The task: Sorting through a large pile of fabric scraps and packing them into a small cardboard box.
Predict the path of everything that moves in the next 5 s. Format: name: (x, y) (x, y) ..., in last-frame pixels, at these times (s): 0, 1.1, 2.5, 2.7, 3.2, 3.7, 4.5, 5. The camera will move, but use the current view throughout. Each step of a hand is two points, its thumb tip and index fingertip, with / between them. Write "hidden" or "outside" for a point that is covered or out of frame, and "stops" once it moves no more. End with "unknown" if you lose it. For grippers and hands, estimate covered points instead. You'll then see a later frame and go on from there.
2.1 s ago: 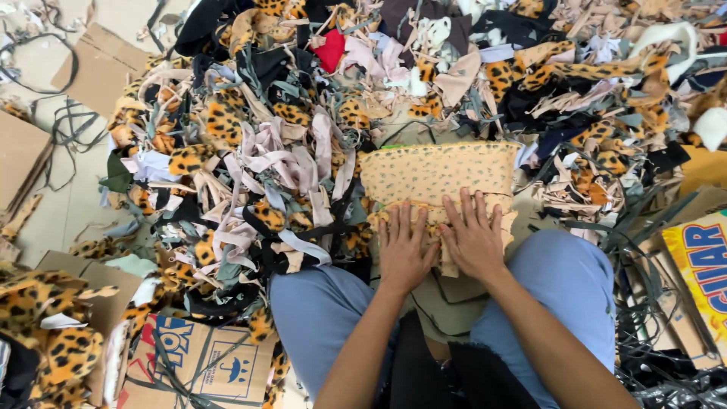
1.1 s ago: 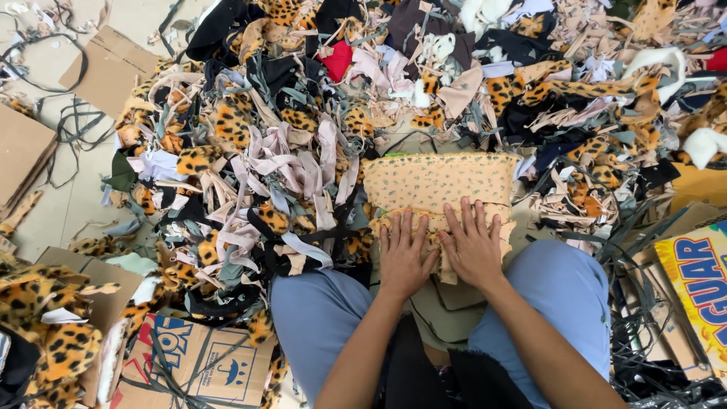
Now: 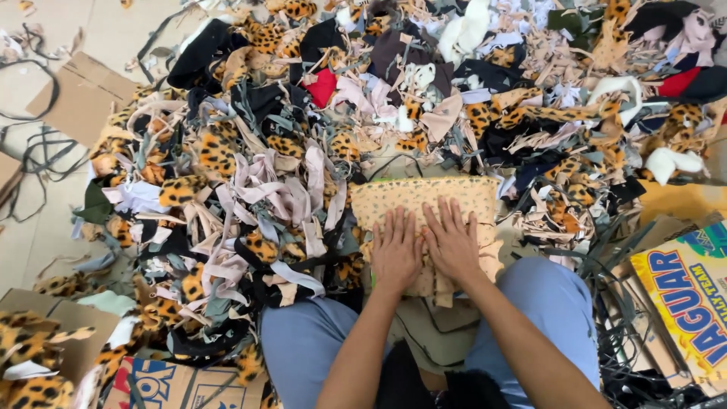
bunch of pale pink fabric strips: (287, 189) (258, 177) (255, 195) (245, 194) (261, 210) (306, 210) (446, 212) (426, 209)
left hand: (422, 237)/(413, 212) (265, 185)/(234, 174) (252, 194)/(255, 187) (230, 174)/(236, 166) (264, 195)/(263, 202) (326, 240)/(299, 172) (417, 234)/(426, 204) (406, 237)/(418, 203)
right hand: (424, 230)/(423, 206) (272, 213)/(300, 155) (276, 191)/(265, 188) (272, 179)/(259, 170) (269, 223)/(272, 201) (311, 203)/(310, 189) (456, 217)/(469, 201) (433, 212)/(435, 190)

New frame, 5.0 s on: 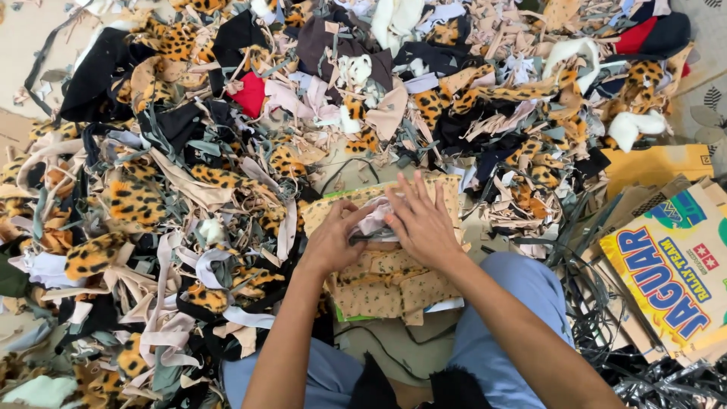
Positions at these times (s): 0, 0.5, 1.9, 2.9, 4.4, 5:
bunch of lavender, black and grey scraps: (233, 318) (233, 318) (233, 318) (233, 318) (146, 339) (200, 294)
left hand: (365, 245)/(372, 207) (348, 250)/(342, 221) (379, 244)/(374, 220) (343, 231)/(330, 211) (122, 344)/(104, 322) (149, 284)/(176, 283)
right hand: (388, 215)/(388, 189) (385, 235)/(380, 205) (385, 238)/(376, 211) (376, 246)/(372, 209) (192, 317)/(174, 310) (169, 302)/(199, 270)

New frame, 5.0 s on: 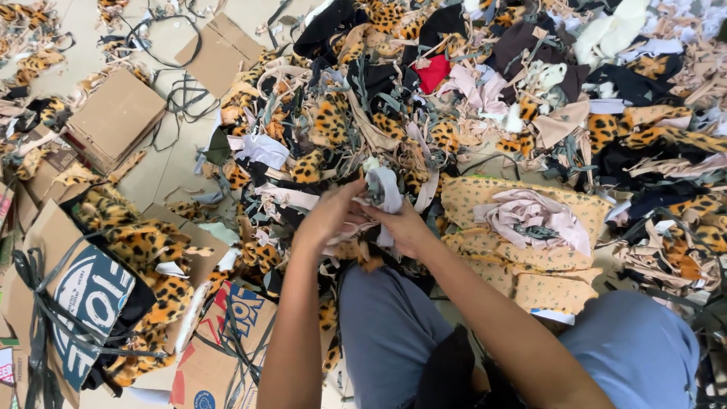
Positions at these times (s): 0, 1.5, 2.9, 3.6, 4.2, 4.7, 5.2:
bunch of lavender, black and grey scraps: (369, 210) (548, 241) (530, 259) (534, 253) (529, 253) (527, 261) (531, 256)
left hand: (365, 179)/(362, 193) (541, 228)/(535, 219) (543, 284)/(508, 250) (548, 269)/(571, 248) (538, 270)/(552, 243) (393, 252)/(402, 244) (346, 259)/(344, 258)
right hand: (354, 204)/(370, 194) (594, 243)/(599, 224) (586, 291)/(610, 259) (561, 281)/(559, 248) (547, 282)/(554, 246) (530, 277)/(524, 262) (369, 266)/(368, 267)

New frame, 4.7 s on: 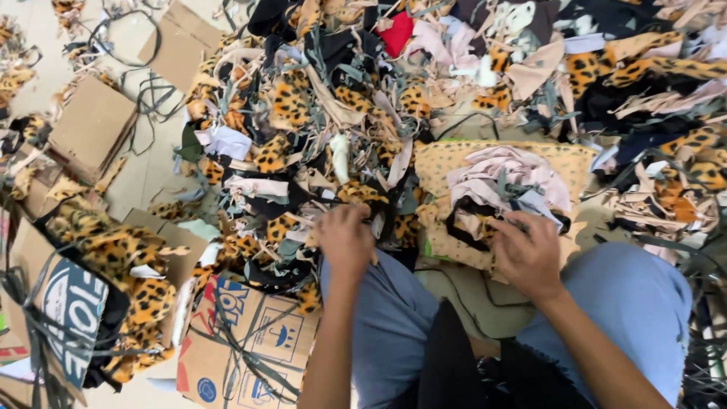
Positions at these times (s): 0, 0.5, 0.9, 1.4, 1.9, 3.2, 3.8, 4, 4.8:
bunch of leopard-print, black and white scraps: (338, 191) (338, 191) (315, 209) (310, 199) (342, 189) (354, 187) (342, 182) (356, 182) (517, 205)
left hand: (361, 225)/(368, 216) (309, 238)/(309, 238) (297, 230)/(298, 219) (271, 157)/(278, 156) (321, 200)/(320, 180) (352, 209)/(347, 190) (322, 137)/(312, 158) (326, 142)/(358, 155) (486, 226)/(492, 199)
right hand: (499, 235)/(489, 220) (334, 243)/(334, 244) (328, 230)/(320, 215) (352, 191)/(342, 183) (366, 188)/(354, 179) (364, 195)/(364, 182) (316, 177)/(318, 155) (355, 198)/(352, 165) (553, 198)/(568, 190)

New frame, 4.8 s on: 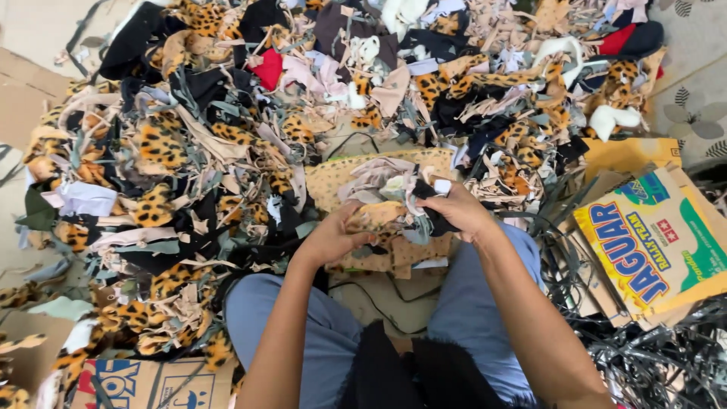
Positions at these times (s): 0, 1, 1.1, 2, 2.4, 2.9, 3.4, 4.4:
bunch of leopard-print, black and white scraps: (395, 214) (419, 210) (419, 208) (383, 213) (394, 204) (388, 214) (387, 212) (382, 216)
left hand: (370, 239)/(371, 213) (411, 196)/(403, 176) (411, 194)/(406, 182) (362, 197)/(362, 193) (407, 203)/(413, 185) (360, 205)/(354, 191) (349, 200)/(352, 195) (361, 231)/(345, 230)
right hand: (414, 202)/(423, 193) (430, 208)/(446, 190) (430, 208)/(447, 187) (408, 197)/(409, 170) (417, 205)/(430, 167) (412, 203)/(419, 172) (415, 200)/(408, 180) (395, 221)/(403, 185)

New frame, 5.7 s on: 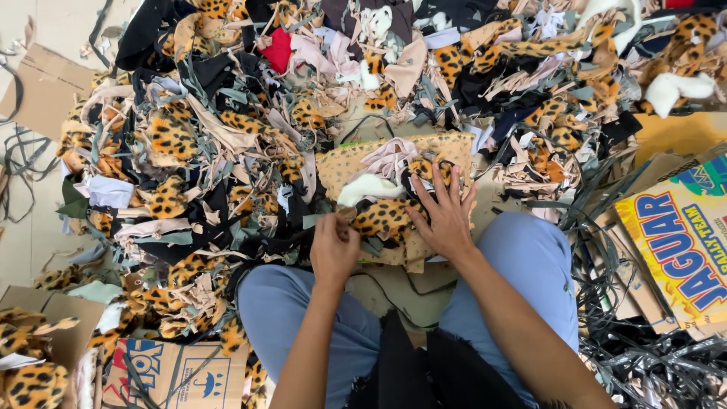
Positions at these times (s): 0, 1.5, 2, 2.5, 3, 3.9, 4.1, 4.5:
left hand: (343, 229)/(345, 227) (383, 163)/(389, 166) (383, 164)/(388, 166) (393, 183)/(390, 161) (400, 196)/(387, 170) (250, 221)/(242, 213) (243, 223)/(237, 214) (254, 185)/(235, 171)
right hand: (408, 207)/(412, 175) (408, 198)/(414, 163) (405, 200)/(410, 163) (411, 186)/(412, 154) (407, 194)/(407, 166) (267, 221)/(251, 208) (265, 220)/(255, 201) (290, 193)/(285, 193)

